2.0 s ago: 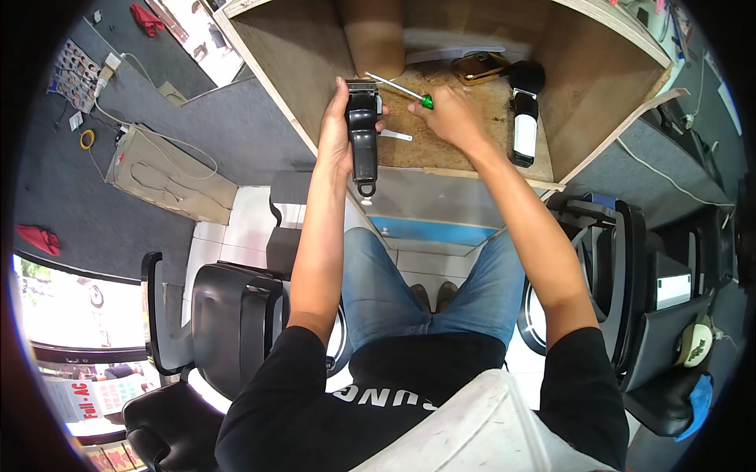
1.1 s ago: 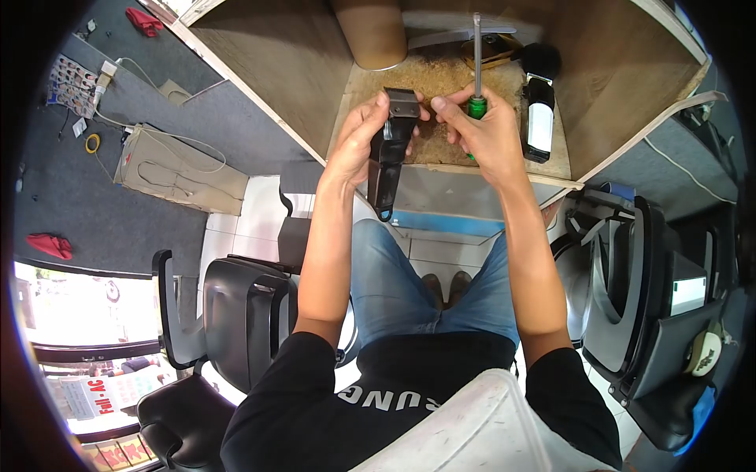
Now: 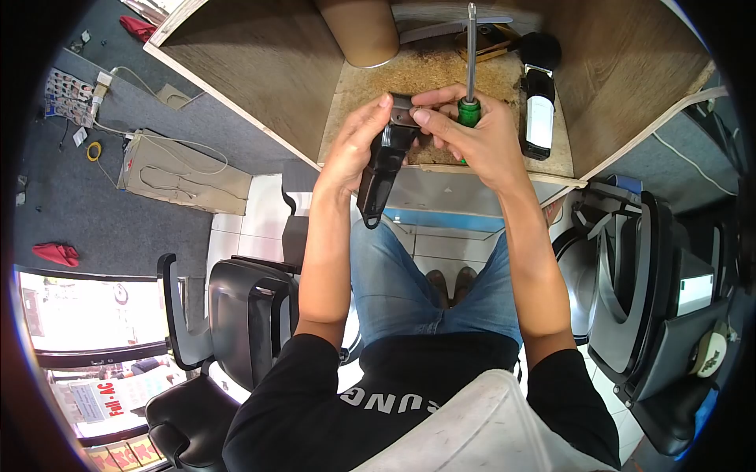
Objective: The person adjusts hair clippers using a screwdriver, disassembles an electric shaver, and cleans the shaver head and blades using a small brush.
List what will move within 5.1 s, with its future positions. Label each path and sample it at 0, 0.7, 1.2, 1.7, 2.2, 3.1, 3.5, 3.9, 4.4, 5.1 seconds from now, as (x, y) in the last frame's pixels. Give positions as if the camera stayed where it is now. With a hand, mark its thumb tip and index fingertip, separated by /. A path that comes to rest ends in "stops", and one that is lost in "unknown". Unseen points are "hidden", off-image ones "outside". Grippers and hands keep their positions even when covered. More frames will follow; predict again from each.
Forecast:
green-handled screwdriver: (470, 100) (460, 108) (453, 105) (452, 99) (436, 99) (475, 135) (474, 135) (460, 112) (421, 102) (444, 84)
left hand: (383, 93)/(411, 112) (393, 95)/(414, 114) (397, 100)/(418, 120) (408, 116)/(409, 106) (395, 112)/(399, 115) (383, 105)/(390, 107) (383, 104)/(389, 109) (388, 105)/(398, 104) (392, 107)/(396, 110) (384, 101)/(395, 107)
right hand: (417, 115)/(416, 107) (415, 123)/(414, 115) (412, 126)/(417, 120) (416, 121)/(421, 120) (419, 118)/(424, 110) (485, 149)/(472, 125) (482, 149)/(468, 124) (512, 134)/(478, 106) (487, 91)/(467, 79) (493, 82)/(463, 45)

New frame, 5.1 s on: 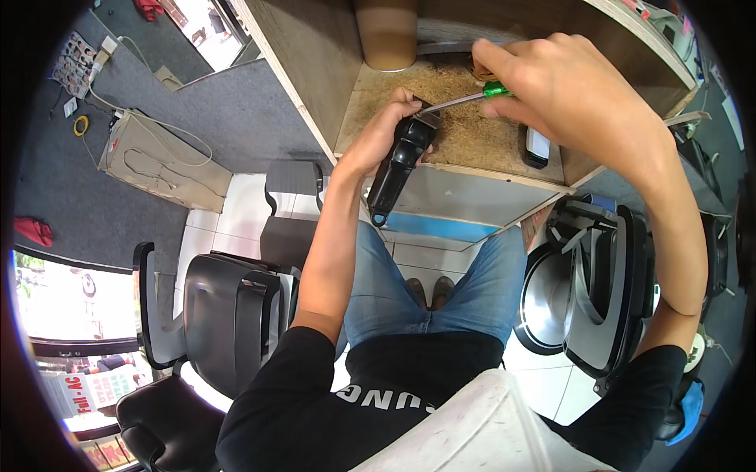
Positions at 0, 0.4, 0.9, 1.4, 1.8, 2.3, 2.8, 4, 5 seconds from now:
black and maroon hair clipper: (402, 162) (402, 160) (403, 162) (402, 163) (401, 163) (401, 163) (403, 162) (394, 140) (455, 134)
green-handled screwdriver: (483, 93) (480, 87) (481, 87) (470, 84) (462, 86) (473, 84) (484, 85) (450, 103) (471, 101)
left hand: (413, 102)/(419, 109) (415, 104)/(420, 110) (417, 101)/(420, 112) (415, 102)/(419, 112) (413, 101)/(419, 111) (413, 100)/(418, 111) (414, 89)/(424, 113) (374, 79)/(410, 81) (412, 75)/(444, 80)
right hand: (522, 97)/(504, 65) (517, 93)/(518, 66) (512, 90)/(507, 56) (473, 78)/(491, 51) (471, 70)/(500, 55) (485, 70)/(526, 51) (510, 76)/(537, 63) (477, 125)/(481, 118) (457, 117)/(440, 120)

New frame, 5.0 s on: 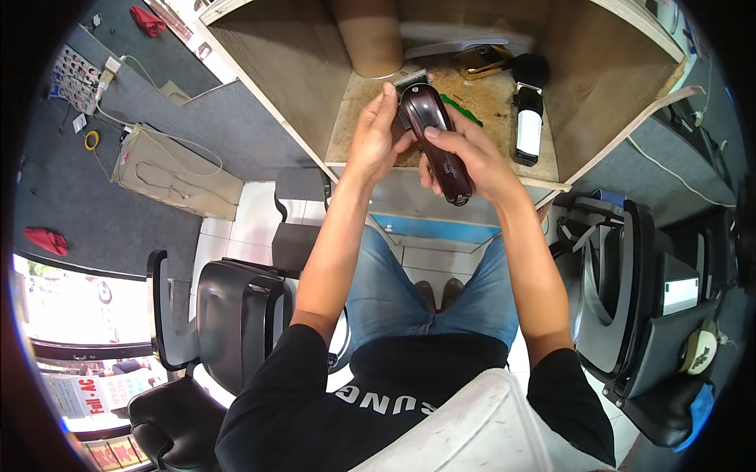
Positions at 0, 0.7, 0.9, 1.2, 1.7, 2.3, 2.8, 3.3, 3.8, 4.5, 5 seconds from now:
black and maroon hair clipper: (435, 137) (436, 139) (437, 140) (440, 130) (437, 134) (435, 136) (431, 139) (427, 137) (427, 138) (431, 140) (426, 201)
left hand: (388, 82)/(423, 82) (381, 93)/(419, 82) (380, 93)/(420, 82) (407, 91)/(416, 70) (422, 119)/(405, 74) (399, 98)/(413, 101) (395, 93)/(417, 121) (386, 91)/(410, 115) (383, 93)/(411, 117) (381, 92)/(421, 88) (354, 143)/(427, 146)
right hand: (430, 119)/(418, 123) (438, 110)/(422, 137) (438, 109)/(423, 137) (444, 97)/(428, 108) (437, 103)/(425, 92) (429, 105)/(427, 108) (424, 110)/(424, 118) (415, 111)/(415, 122) (414, 112)/(414, 122) (425, 104)/(409, 122) (425, 168)/(408, 185)

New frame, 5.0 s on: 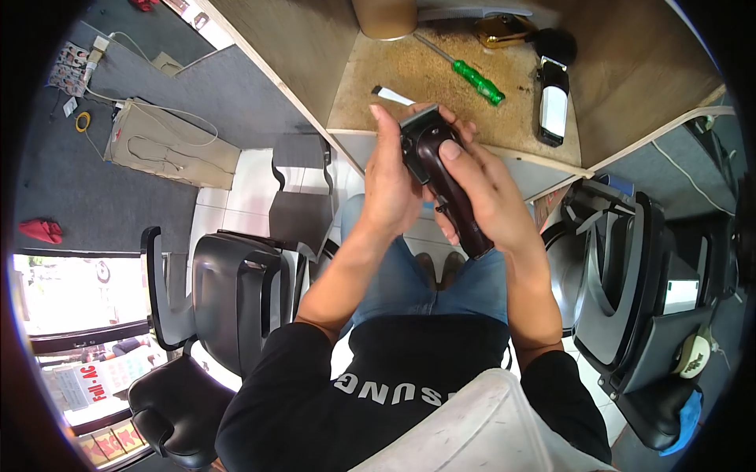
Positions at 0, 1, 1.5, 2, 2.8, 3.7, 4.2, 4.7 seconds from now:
black and maroon hair clipper: (445, 179) (457, 209) (455, 219) (453, 215) (404, 229) (397, 215) (395, 210) (403, 213)
green-handled screwdriver: (461, 67) (461, 67) (461, 67) (461, 67) (458, 67) (509, 214) (518, 211) (526, 209)
left hand: (363, 109)/(447, 115) (399, 130)/(468, 153) (389, 144)/(473, 159) (401, 135)/(465, 143) (344, 167)/(426, 166) (393, 174)/(426, 169) (432, 194)/(430, 184) (420, 196)/(431, 180)
right hand: (448, 142)/(424, 159) (467, 169)/(448, 152) (456, 193)/(441, 165) (458, 185)/(449, 163) (470, 80)/(482, 71) (530, 233)/(523, 201) (537, 220)/(532, 188) (533, 222)/(534, 198)

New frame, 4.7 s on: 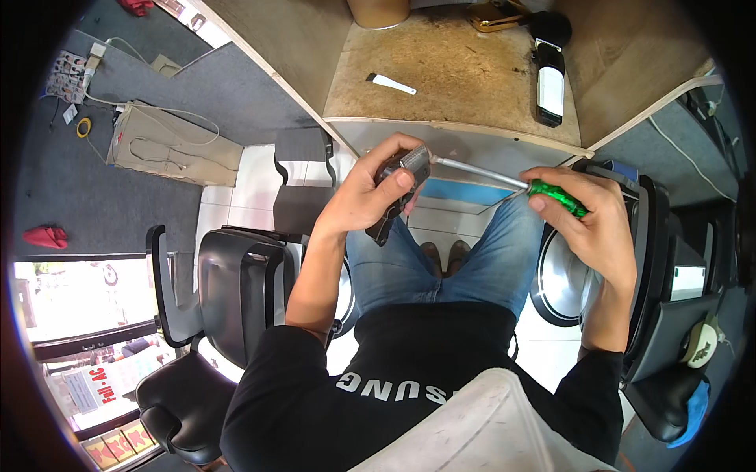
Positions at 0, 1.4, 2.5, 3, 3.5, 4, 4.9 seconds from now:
black and maroon hair clipper: (398, 195) (407, 188) (356, 91) (377, 88) (416, 59) (430, 43) (433, 44)
green-handled screwdriver: (522, 185) (508, 211) (451, 54) (456, 58) stops
left hand: (413, 175)/(427, 162) (435, 208)/(432, 173) (318, 27)/(371, 28) (346, 38)/(389, 36) (389, 10)/(401, 24) (398, 23)/(420, 26) (407, 25)/(431, 28)
right hand: (531, 199)/(531, 175) (521, 212)/(519, 212) (477, 85)/(478, 60) (476, 82)/(478, 54) (426, 83)/(448, 47) (421, 67)/(445, 32) (425, 73)/(444, 27)

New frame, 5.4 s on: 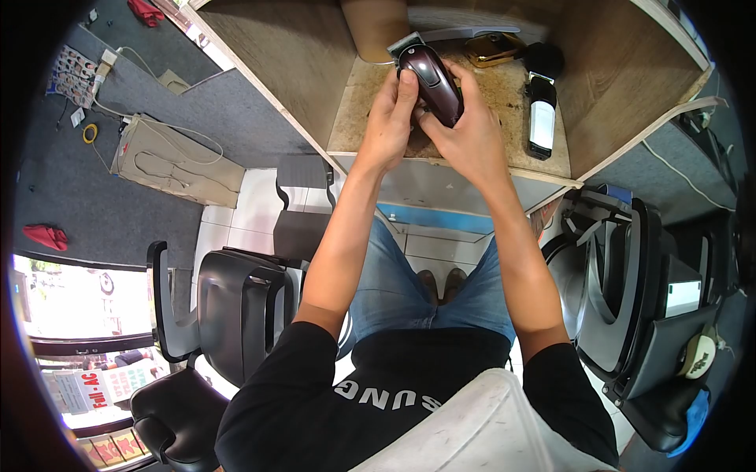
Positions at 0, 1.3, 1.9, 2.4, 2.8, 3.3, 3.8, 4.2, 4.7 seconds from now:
black and maroon hair clipper: (433, 86) (363, 88) (375, 81) stops
gold electric shaver: (494, 50) (494, 50) (494, 50) (497, 46) (499, 46) (495, 44) (418, 60) (440, 94) (441, 105)
small white cleaning brush: hidden (414, 117) (434, 114) hidden hidden hidden (454, 134) (454, 134) hidden
left hand: (406, 68)/(430, 67) (384, 88)/(350, 85) (384, 90)/(356, 72) (506, 58)/(480, 34) (510, 68)/(478, 35) (507, 50)/(478, 55) (433, 72)/(410, 54) (448, 116)/(439, 71) (447, 126)/(442, 80)
right hand: (422, 114)/(445, 69) (416, 127)/(424, 121) (432, 125)/(438, 115) (432, 119)/(443, 108) (430, 118)/(440, 111) (428, 112)/(439, 112) (465, 87)/(461, 90) (456, 99)/(465, 64) (443, 124)/(452, 77)

